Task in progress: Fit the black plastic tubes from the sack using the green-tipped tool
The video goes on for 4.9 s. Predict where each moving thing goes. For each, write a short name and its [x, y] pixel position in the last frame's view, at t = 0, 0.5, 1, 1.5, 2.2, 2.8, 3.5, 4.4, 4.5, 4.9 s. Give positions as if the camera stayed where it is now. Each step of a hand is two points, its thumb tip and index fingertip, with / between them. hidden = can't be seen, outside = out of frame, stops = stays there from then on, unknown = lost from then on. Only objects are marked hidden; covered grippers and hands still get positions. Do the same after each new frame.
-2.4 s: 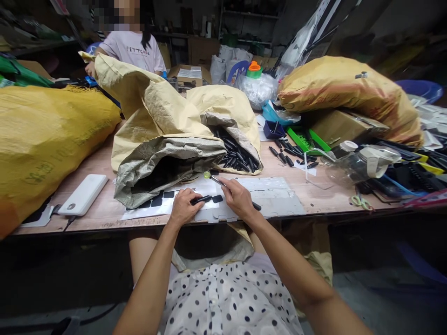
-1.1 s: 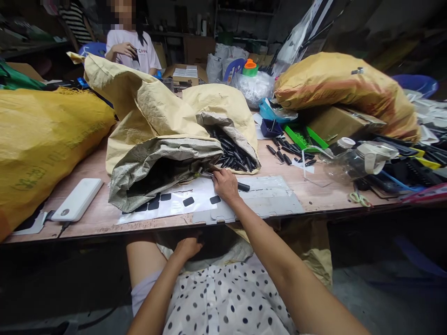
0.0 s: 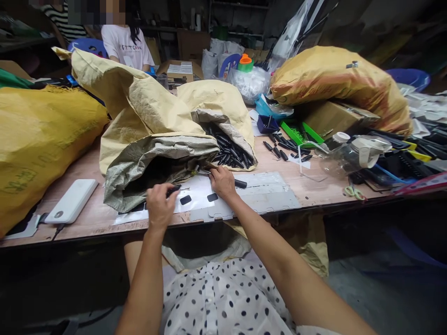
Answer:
green-tipped mallet with black handle: [220, 178] [220, 177] [215, 200] [219, 200] [220, 179] stops
black plastic tube: [170, 190] [185, 197] [186, 196] [186, 196] [187, 197] hidden hidden hidden hidden hidden
black plastic tube: hidden hidden hidden hidden hidden hidden hidden hidden [156, 179] [191, 201]
left hand: [174, 190]/[173, 189] [190, 199]/[188, 196] [190, 198]/[189, 196] [190, 198]/[190, 195] [190, 199]/[190, 196] [206, 246]/[208, 241] [205, 240]/[206, 241] unknown
right hand: [210, 175]/[209, 173] [210, 175]/[209, 173] [206, 198]/[196, 189] [211, 199]/[201, 191] [211, 176]/[205, 172] stops

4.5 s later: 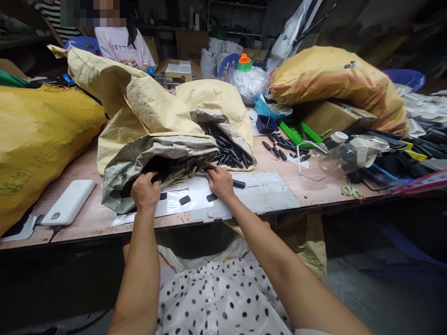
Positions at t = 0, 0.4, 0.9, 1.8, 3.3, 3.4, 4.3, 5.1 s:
green-tipped mallet with black handle: [219, 178] [218, 177] [222, 184] [228, 208] [223, 179] stops
black plastic tube: [155, 179] [190, 201] [191, 201] [191, 200] hidden hidden hidden hidden
left hand: [160, 180]/[163, 173] [195, 204]/[199, 196] [191, 204]/[193, 200] [191, 203]/[195, 199] unknown
right hand: [208, 176]/[206, 172] [208, 175]/[206, 173] [212, 180]/[207, 176] [217, 203]/[207, 197] [212, 175]/[209, 172] stops

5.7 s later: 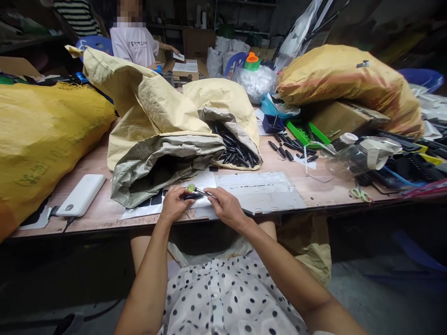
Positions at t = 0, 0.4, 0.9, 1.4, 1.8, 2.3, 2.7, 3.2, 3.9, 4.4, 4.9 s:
green-tipped mallet with black handle: [220, 200] [217, 206] [225, 200] [225, 178] [225, 178] [225, 178] [225, 178] [224, 178] [224, 177] [223, 198] [225, 200]
black plastic tube: [191, 196] [190, 197] [193, 195] [193, 196] [212, 236] hidden hidden hidden hidden hidden hidden
left hand: [192, 199]/[191, 196] [191, 199]/[191, 197] [192, 198]/[193, 195] [192, 198]/[193, 195] [209, 235]/[209, 232] [208, 237]/[210, 234] [171, 182]/[170, 185] unknown
right hand: [209, 196]/[201, 190] [206, 203]/[197, 195] [214, 196]/[205, 187] [216, 174]/[212, 170] [215, 174]/[212, 171] [214, 174]/[212, 171] [214, 174]/[212, 172] [214, 174]/[212, 172] [214, 174]/[212, 172] [211, 193]/[203, 187] [212, 198]/[203, 189]

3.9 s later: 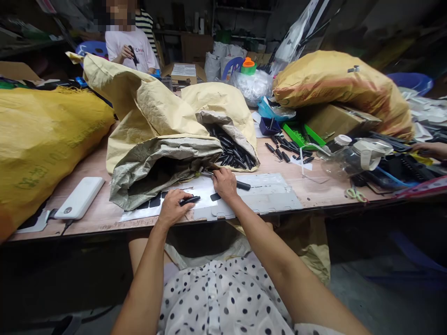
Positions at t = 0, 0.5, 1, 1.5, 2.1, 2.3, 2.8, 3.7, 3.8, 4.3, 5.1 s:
green-tipped mallet with black handle: [223, 180] [222, 199] [224, 202] [223, 185] [222, 180] [222, 179] [221, 178] [220, 178] [221, 178] [220, 183] [220, 199]
black plastic tube: [189, 200] [190, 199] [190, 197] [190, 199] [192, 208] [212, 242] hidden hidden hidden hidden hidden
black plastic tube: hidden hidden hidden hidden hidden hidden hidden [182, 185] [185, 193] [186, 197] [186, 196]
left hand: [192, 202]/[192, 198] [192, 200]/[192, 197] [191, 200]/[193, 197] [192, 201]/[192, 197] [196, 212]/[198, 209] [211, 244]/[211, 243] [211, 244]/[213, 241] [182, 186]/[182, 184] [185, 194]/[185, 192] [187, 198]/[188, 195] [188, 197]/[188, 195]
right hand: [213, 176]/[211, 174] [209, 195]/[202, 189] [210, 200]/[201, 191] [213, 181]/[207, 176] [210, 176]/[208, 173] [210, 176]/[208, 173] [209, 176]/[207, 174] [208, 176]/[207, 174] [209, 176]/[208, 174] [207, 179]/[204, 177] [207, 198]/[196, 188]

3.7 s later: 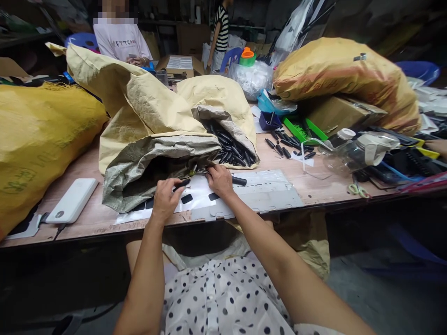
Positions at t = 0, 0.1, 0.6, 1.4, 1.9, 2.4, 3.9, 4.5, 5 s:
green-tipped mallet with black handle: [219, 176] [220, 176] [219, 181] [219, 198] [221, 185] [219, 179] [218, 180] [218, 180] [219, 184]
black plastic tube: [180, 184] [183, 192] [184, 195] [185, 195] [185, 196] [184, 195] hidden hidden hidden
left hand: [180, 185]/[180, 182] [183, 193]/[184, 191] [186, 197]/[186, 194] [186, 196]/[187, 194] [187, 197]/[188, 193] [188, 199]/[189, 197] [183, 159]/[178, 160] [185, 194]/[185, 190] [185, 196]/[185, 193]
right hand: [207, 173]/[206, 172] [207, 174]/[206, 172] [206, 177]/[202, 175] [206, 196]/[195, 186] [208, 181]/[201, 174] [207, 177]/[204, 175] [205, 177]/[205, 176] [205, 177]/[205, 176] [207, 181]/[200, 175]

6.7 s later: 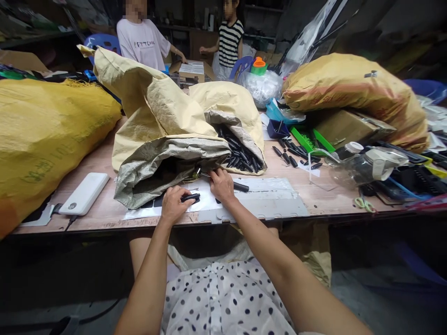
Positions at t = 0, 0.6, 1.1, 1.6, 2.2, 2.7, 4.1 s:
green-tipped mallet with black handle: [222, 181] [221, 181] [221, 182] [221, 185] [219, 185] [220, 183] [223, 196]
black plastic tube: hidden hidden hidden hidden [172, 192] [187, 197] [189, 199]
left hand: [191, 199]/[190, 196] [207, 241]/[209, 237] [212, 244]/[215, 240] [162, 181]/[159, 186] [174, 191]/[173, 189] [189, 201]/[188, 198] [189, 201]/[190, 199]
right hand: [212, 179]/[208, 174] [211, 179]/[208, 175] [210, 179]/[209, 177] [210, 183]/[208, 180] [208, 182]/[206, 180] [209, 181]/[207, 179] [211, 191]/[204, 183]

